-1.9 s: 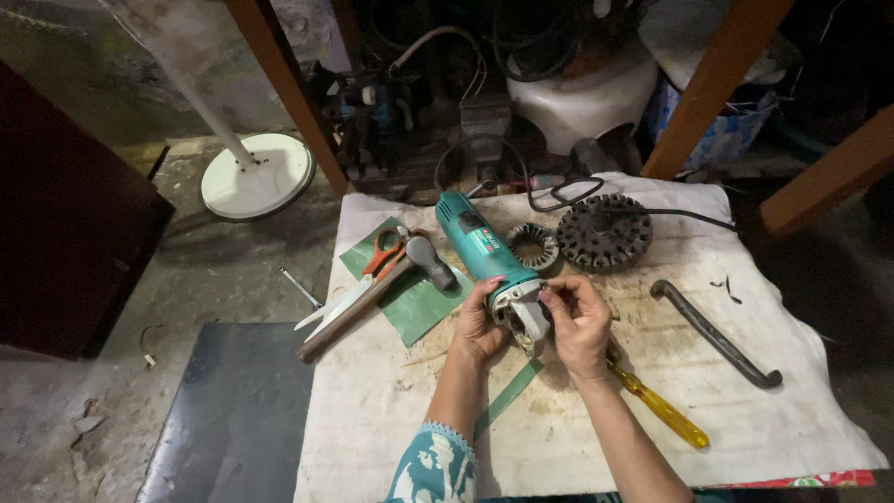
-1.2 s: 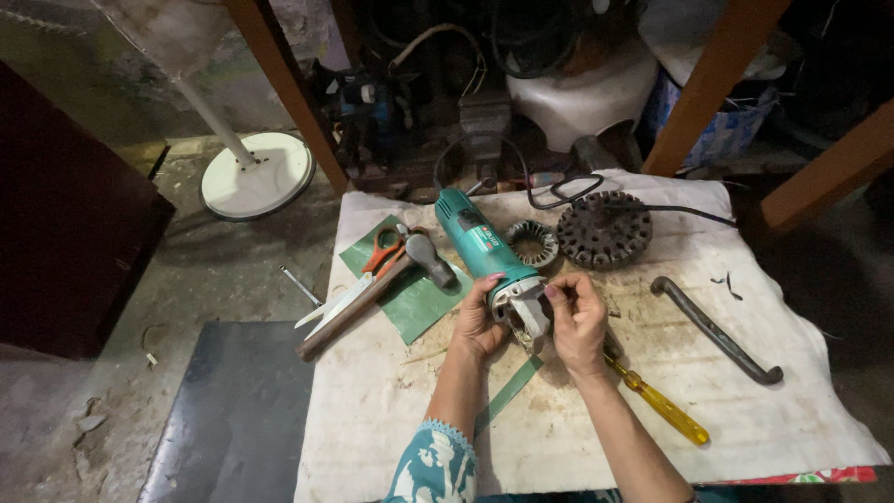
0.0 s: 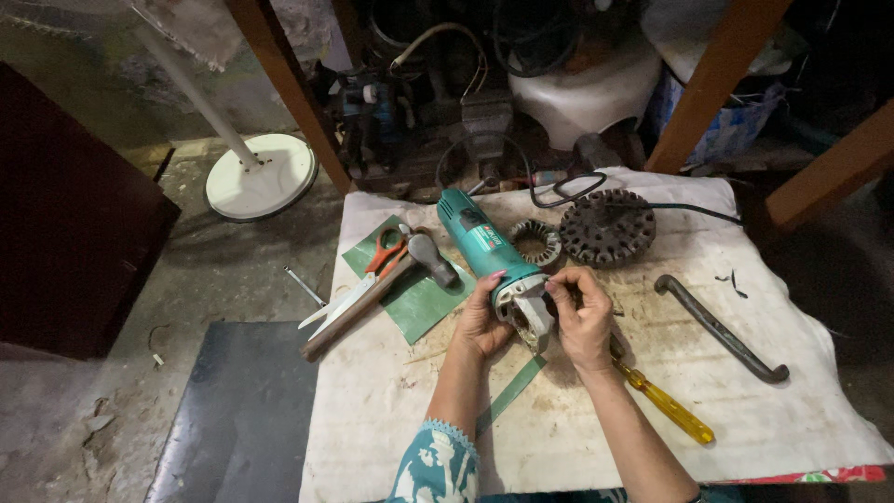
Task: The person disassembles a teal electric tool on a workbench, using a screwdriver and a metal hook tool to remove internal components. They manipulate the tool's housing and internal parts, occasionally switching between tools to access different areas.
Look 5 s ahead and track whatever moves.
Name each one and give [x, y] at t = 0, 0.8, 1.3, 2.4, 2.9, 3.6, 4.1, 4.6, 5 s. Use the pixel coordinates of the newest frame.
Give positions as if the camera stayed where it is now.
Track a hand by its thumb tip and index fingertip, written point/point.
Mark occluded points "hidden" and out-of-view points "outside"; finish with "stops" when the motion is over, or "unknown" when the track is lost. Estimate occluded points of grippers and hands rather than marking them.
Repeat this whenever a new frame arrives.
dark metal hook bar: [719, 331] [719, 331] [719, 331] [621, 321] [588, 328] [676, 332] stops
right hand: [547, 284]/[555, 282] [544, 283]/[550, 279] [619, 382]/[638, 367] [618, 332]/[613, 307] [595, 334]/[591, 308] [564, 333]/[588, 300] [546, 288]/[547, 276] stops

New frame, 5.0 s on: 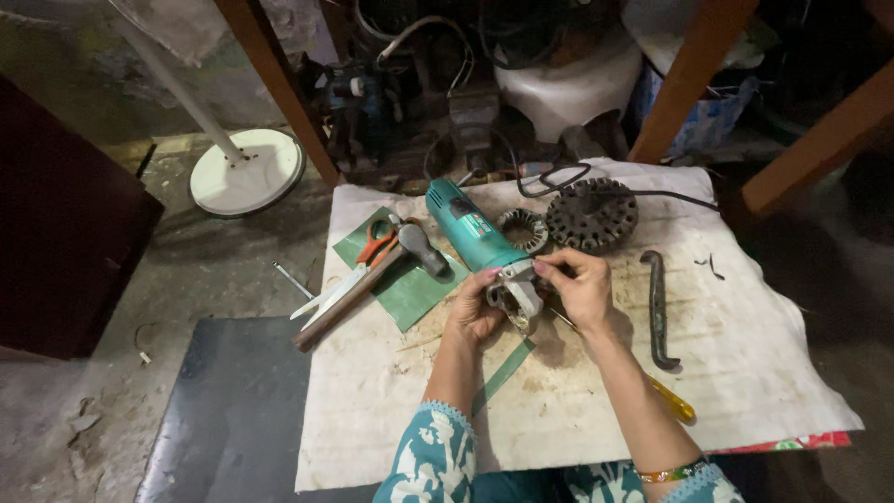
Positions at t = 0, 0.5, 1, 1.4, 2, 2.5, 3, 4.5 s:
right hand: [538, 266]/[540, 259] [544, 262]/[543, 257] [575, 314]/[595, 306] [580, 303]/[588, 299] [583, 326]/[592, 315] [579, 327]/[588, 318] [581, 318]/[589, 312] [578, 311]/[591, 307]

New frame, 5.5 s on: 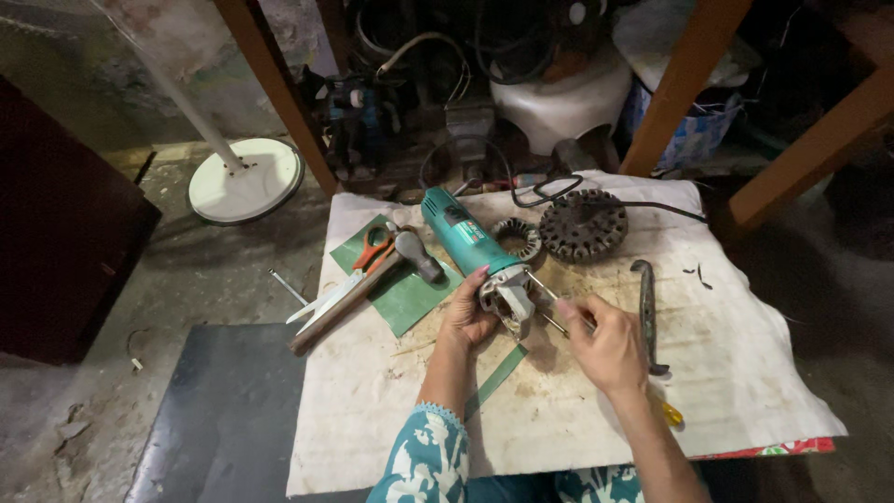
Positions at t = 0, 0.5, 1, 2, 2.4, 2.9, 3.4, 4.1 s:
right hand: [563, 304]/[573, 308] [564, 306]/[572, 311] [567, 294]/[579, 315] [559, 309]/[566, 310] [560, 305]/[560, 307] [562, 301]/[559, 319] [569, 296]/[558, 315] [569, 326]/[570, 307]

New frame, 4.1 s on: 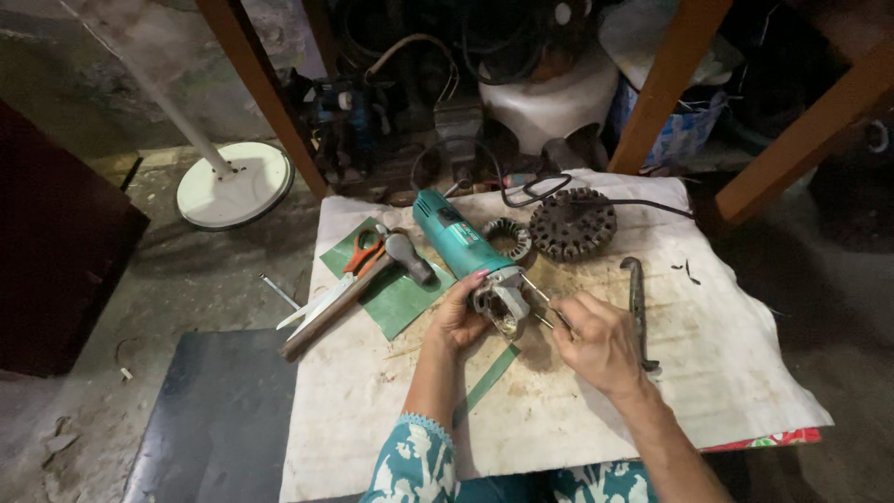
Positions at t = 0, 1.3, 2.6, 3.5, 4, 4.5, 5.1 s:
left hand: [482, 272]/[496, 266] [481, 280]/[487, 276] [481, 278]/[499, 270] [483, 277]/[493, 272] [468, 260]/[507, 263] [474, 265]/[498, 263] [475, 265]/[501, 264]
right hand: [556, 323]/[556, 305] [556, 301]/[566, 311] [557, 295]/[566, 307] [549, 311]/[562, 300] [561, 308]/[579, 305] [523, 270]/[527, 262] [526, 274]/[532, 267]

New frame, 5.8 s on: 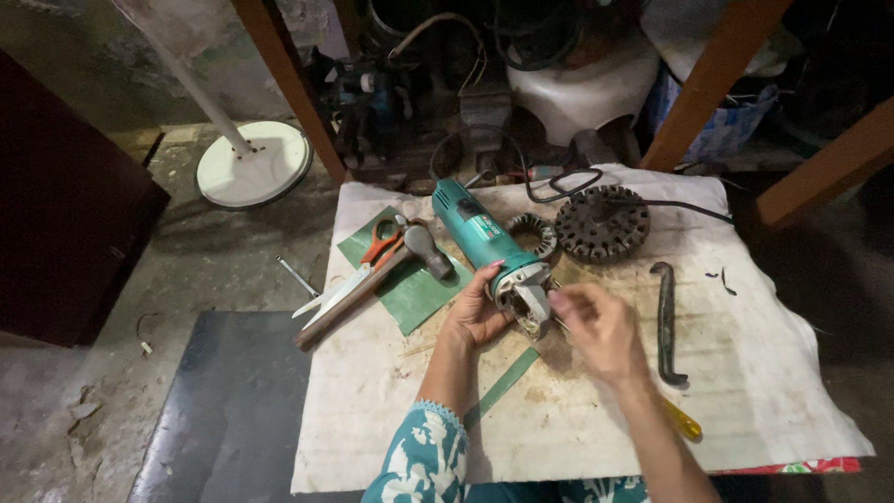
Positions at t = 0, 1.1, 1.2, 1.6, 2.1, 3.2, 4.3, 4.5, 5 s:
right hand: [560, 299]/[564, 298] [525, 303]/[542, 294] [521, 307]/[545, 294] [514, 317]/[554, 287] [518, 320]/[550, 277] [494, 316]/[546, 288] [519, 316]/[535, 275] [520, 317]/[546, 274] [515, 294]/[546, 281]

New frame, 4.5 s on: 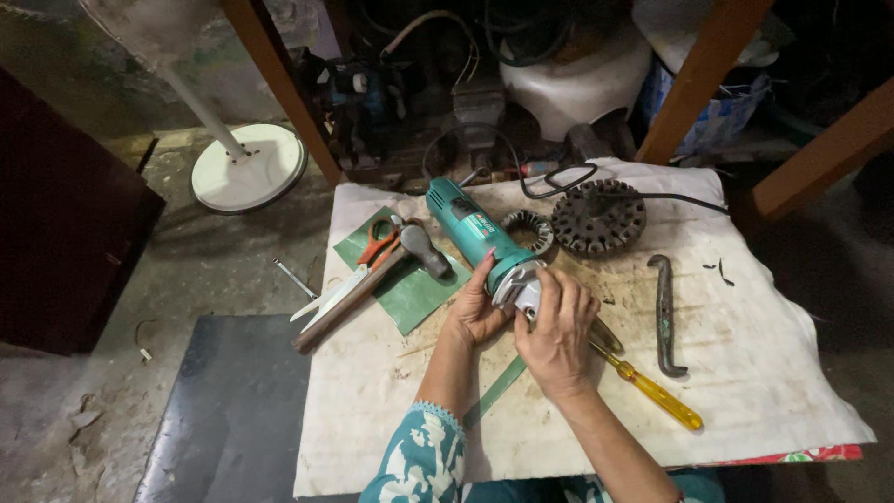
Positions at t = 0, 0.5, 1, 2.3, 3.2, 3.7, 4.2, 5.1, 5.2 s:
right hand: [518, 313]/[544, 269] [513, 290]/[544, 277] [505, 295]/[553, 264] [538, 304]/[547, 276] [578, 282]/[536, 292] [574, 280]/[537, 298] [573, 280]/[541, 295] [627, 345]/[646, 317] [620, 334]/[635, 309]

